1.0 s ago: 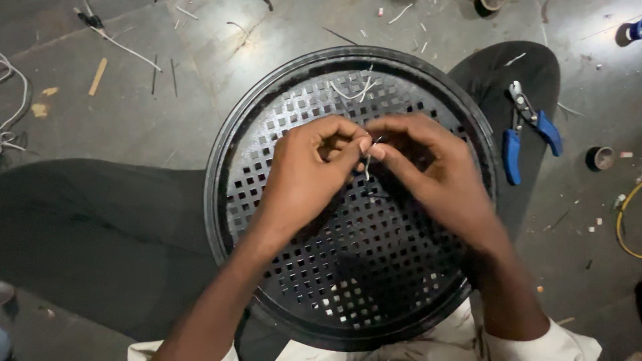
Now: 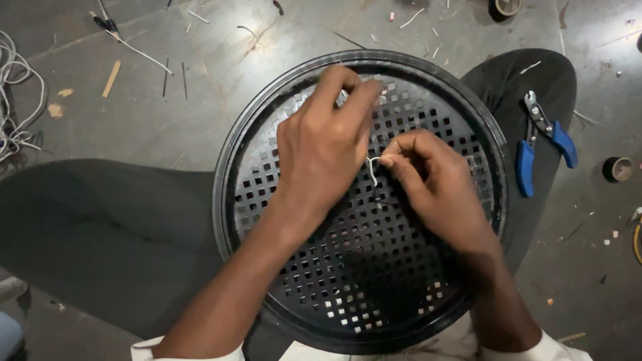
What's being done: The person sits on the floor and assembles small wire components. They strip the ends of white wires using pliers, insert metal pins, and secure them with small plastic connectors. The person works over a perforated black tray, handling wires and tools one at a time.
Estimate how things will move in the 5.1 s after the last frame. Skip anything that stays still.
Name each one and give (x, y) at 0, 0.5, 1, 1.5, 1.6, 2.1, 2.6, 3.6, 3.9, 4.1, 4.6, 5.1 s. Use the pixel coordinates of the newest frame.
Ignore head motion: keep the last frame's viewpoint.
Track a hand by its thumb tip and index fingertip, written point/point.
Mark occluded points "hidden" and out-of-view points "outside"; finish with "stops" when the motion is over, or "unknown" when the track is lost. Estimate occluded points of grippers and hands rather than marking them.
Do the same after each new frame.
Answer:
left hand: (375, 108)/(376, 89) (363, 132)/(362, 122) (363, 139)/(370, 125) (367, 140)/(362, 127) (368, 139)/(362, 124) (354, 144)/(359, 114) (364, 139)/(367, 125) (370, 155)/(367, 132) (370, 153)/(367, 130) stops
right hand: (387, 160)/(389, 154) (382, 168)/(385, 156) (382, 158)/(385, 143) (381, 151)/(379, 137) (380, 149)/(379, 137) (386, 147)/(386, 139) (379, 144)/(379, 135) (381, 137)/(377, 139) (384, 140)/(376, 138) (385, 141)/(378, 138) (389, 142)/(380, 137) (404, 152)/(392, 122)

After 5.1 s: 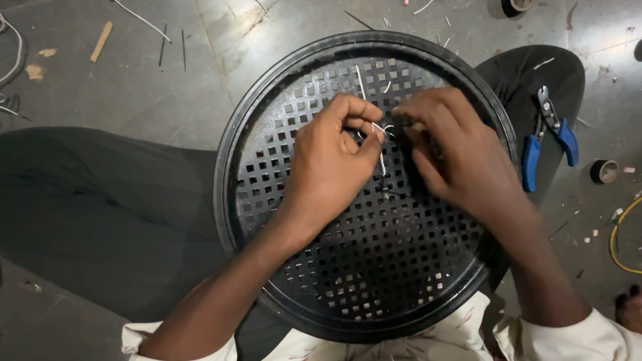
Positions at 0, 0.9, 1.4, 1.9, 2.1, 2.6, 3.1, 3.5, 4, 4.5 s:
short curved white wire: (378, 127) (379, 128) (379, 115) (374, 113) (377, 115) stops
left hand: (376, 137)/(375, 115) (377, 137)/(375, 118) (374, 137)/(370, 92) (374, 138)/(367, 92) (378, 135)/(369, 91) (374, 137)/(367, 91) (376, 136)/(371, 89) (377, 133)/(373, 84) (378, 137)/(372, 90) (376, 138)/(371, 95)
right hand: (411, 143)/(403, 111) (405, 128)/(406, 115) (403, 151)/(403, 133) (409, 150)/(396, 122) (400, 145)/(398, 123) (413, 151)/(401, 119) (397, 128)/(405, 138) (410, 148)/(394, 127) (411, 132)/(408, 117) (398, 141)/(398, 126)

